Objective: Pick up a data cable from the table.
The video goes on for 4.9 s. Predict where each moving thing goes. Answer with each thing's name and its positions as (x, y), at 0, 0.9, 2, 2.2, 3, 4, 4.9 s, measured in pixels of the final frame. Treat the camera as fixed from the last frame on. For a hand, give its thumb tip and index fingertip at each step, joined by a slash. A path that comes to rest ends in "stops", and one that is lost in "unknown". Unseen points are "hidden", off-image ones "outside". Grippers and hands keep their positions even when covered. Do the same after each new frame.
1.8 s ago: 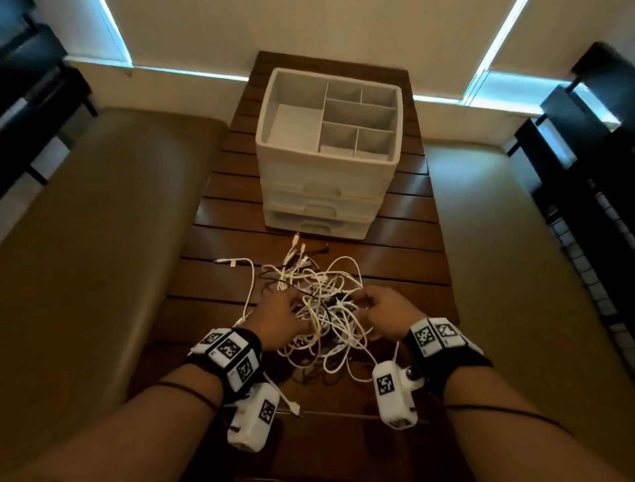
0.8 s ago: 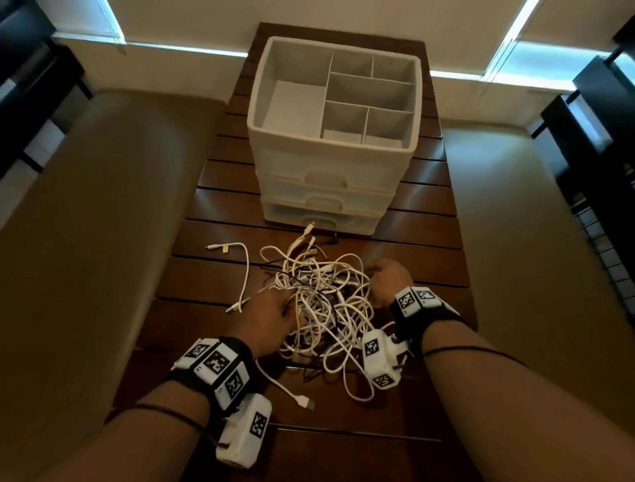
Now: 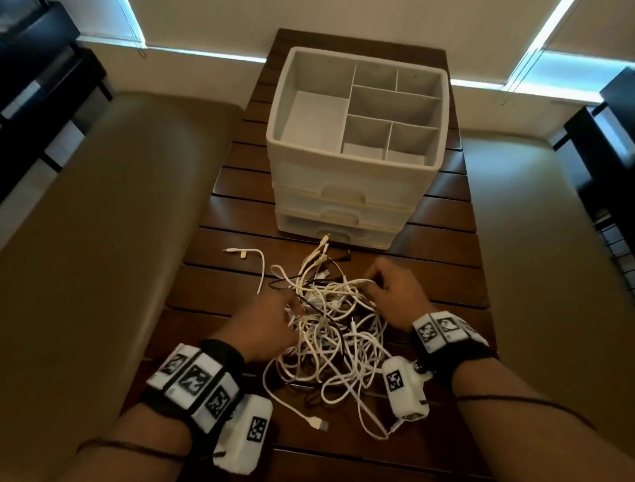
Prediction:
tangled pile of white and black cables: (330, 333) (332, 356) (320, 348) (327, 354) (320, 349) (318, 344) (312, 339)
bunch of white USB data cables: (317, 251) (342, 218) (311, 216) (322, 241) (320, 232) (339, 251) (329, 247)
left hand: (298, 330)/(302, 318) (350, 200)/(361, 217) (286, 228)/(299, 195) (344, 253)/(350, 250) (341, 241)/(329, 241) (347, 263)/(331, 279) (336, 248)/(341, 243)
right hand: (361, 279)/(366, 281) (323, 288)/(323, 279) (347, 261)/(349, 265) (334, 265)/(336, 268) (339, 272)/(330, 265) (341, 290)/(338, 284) (336, 271)/(336, 272)

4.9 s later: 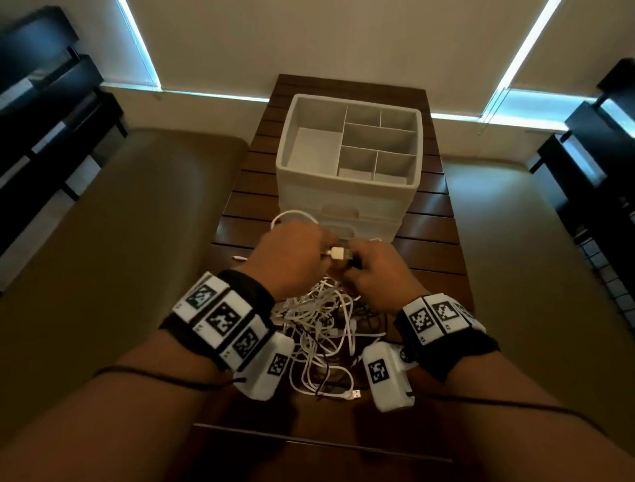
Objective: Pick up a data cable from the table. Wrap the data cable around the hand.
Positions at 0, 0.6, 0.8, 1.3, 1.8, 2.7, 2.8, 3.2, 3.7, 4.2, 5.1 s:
tangled pile of white and black cables: (317, 326) (317, 322) (323, 323) (319, 330) (319, 330) (302, 336) (301, 339) (303, 342) (311, 335) (311, 335) (320, 331)
bunch of white USB data cables: (329, 254) (302, 217) (336, 246) (301, 215) (297, 241) (231, 277) (237, 268) (263, 266) (282, 248) (310, 240) (279, 217)
left hand: (336, 250)/(339, 246) (291, 203)/(291, 199) (346, 239)/(344, 231) (304, 202)/(281, 225) (309, 240)/(294, 248) (252, 268)/(237, 289) (254, 258)/(249, 279) (282, 256)/(278, 274) (297, 244)/(299, 251) (315, 237)/(323, 253) (306, 214)/(287, 223)
right hand: (336, 271)/(336, 270) (345, 263)/(344, 267) (343, 250)/(332, 246) (358, 275)/(362, 278) (329, 256)/(323, 254) (303, 272)/(302, 275) (304, 274)/(306, 274) (307, 260)/(319, 262) (308, 258)/(314, 261) (310, 243)/(321, 243) (309, 252)/(313, 259)

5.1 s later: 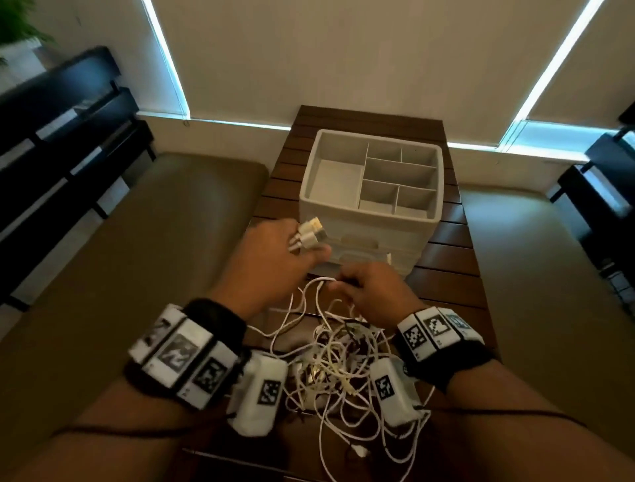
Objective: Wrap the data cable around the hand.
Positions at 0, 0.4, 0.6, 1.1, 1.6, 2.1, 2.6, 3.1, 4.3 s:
tangled pile of white and black cables: (337, 363) (335, 366) (330, 356) (328, 349) (339, 349) (343, 352) (339, 354) (340, 369) (345, 352)
bunch of white USB data cables: (303, 248) (293, 231) (282, 236) (310, 259) (346, 276) (294, 226) (311, 271) (277, 286) (321, 270)
left hand: (330, 248)/(311, 256) (299, 219)/(291, 233) (281, 224)/(283, 206) (318, 266)/(299, 275) (347, 278)/(337, 280) (302, 221)/(295, 234) (334, 282)/(312, 285) (286, 278)/(268, 297) (344, 264)/(343, 279)
right hand: (330, 283)/(333, 291) (341, 306)/(345, 313) (335, 294)/(340, 305) (344, 303)/(349, 304) (345, 291)/(344, 288) (366, 312)/(369, 310) (339, 298)/(329, 292) (311, 333)/(307, 333) (353, 288)/(359, 289)

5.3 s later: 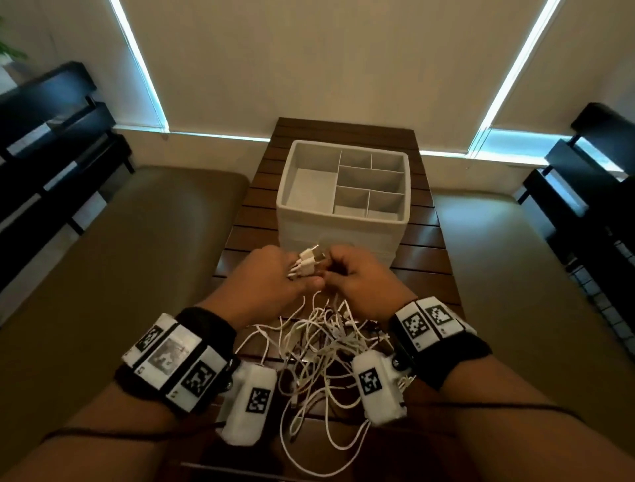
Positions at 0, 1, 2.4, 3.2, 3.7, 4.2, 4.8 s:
tangled pile of white and black cables: (322, 353) (324, 366) (332, 350) (330, 353) (324, 346) (318, 343) (318, 337)
bunch of white USB data cables: (303, 268) (303, 243) (254, 294) (295, 285) (297, 272) (305, 270) (319, 253)
left hand: (324, 281)/(304, 287) (313, 241)/(303, 255) (271, 283)/(260, 307) (309, 283)/(299, 300) (319, 273)/(315, 282) (323, 282)/(309, 282) (331, 259)/(335, 259)
right hand: (313, 274)/(312, 275) (325, 314)/(327, 320) (356, 308)/(354, 312) (362, 306)/(366, 312) (347, 297)/(346, 297) (339, 292)/(343, 290) (330, 270)/(333, 273)

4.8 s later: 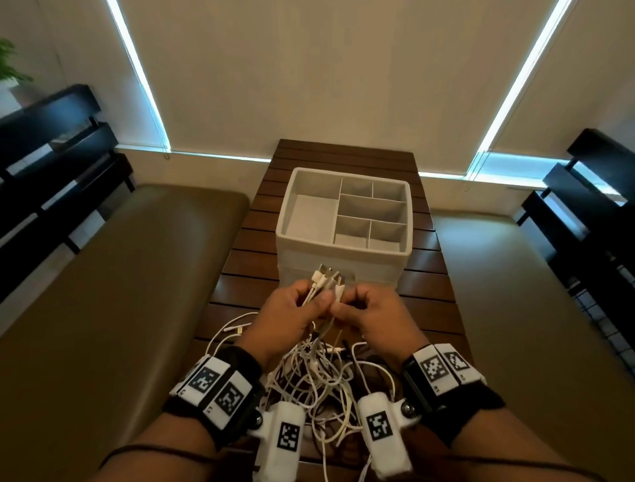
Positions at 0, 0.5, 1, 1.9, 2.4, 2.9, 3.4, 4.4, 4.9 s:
tangled pile of white and black cables: (317, 380) (316, 387) (321, 389) (328, 393) (317, 391) (323, 393) (330, 393) (321, 396) (326, 383)
bunch of white USB data cables: (319, 288) (308, 287) (291, 277) (331, 307) (282, 290) (283, 270) (328, 297) (236, 350) (239, 360)
left hand: (331, 295)/(336, 294) (314, 278)/(320, 300) (317, 281)/(309, 285) (353, 321)/(338, 312) (286, 302)/(278, 298) (300, 271)/(293, 280) (347, 311)/(329, 319) (288, 300)/(271, 317) (273, 314)/(253, 333)
right hand: (331, 305)/(333, 308) (312, 338)/(320, 325) (340, 332)/(342, 337) (338, 334)/(327, 335) (342, 349)/(338, 354) (349, 355)/(355, 368) (348, 342)/(350, 346) (314, 417)/(306, 409) (348, 325)/(347, 332)

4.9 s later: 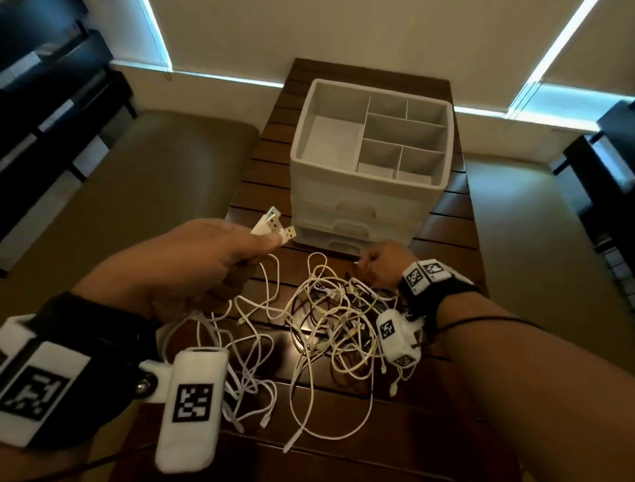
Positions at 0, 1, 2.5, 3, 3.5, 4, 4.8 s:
tangled pile of white and black cables: (337, 320) (340, 343) (342, 352) (342, 342) (348, 341) (341, 338) (362, 328)
bunch of white USB data cables: (248, 288) (324, 228) (273, 182) (330, 233) (238, 186) (330, 238) (290, 209)
left hand: (287, 239)/(263, 261) (344, 232)/(344, 236) (300, 172)/(298, 182) (344, 238)/(333, 242) (260, 142)/(256, 183) (362, 259)/(350, 248) (287, 221)/(281, 189)
right hand: (364, 265)/(363, 272) (370, 239)/(372, 239) (351, 307)/(361, 318) (345, 278)/(341, 283) (365, 293)/(385, 288) (343, 245)/(343, 233) (358, 254)/(350, 257)

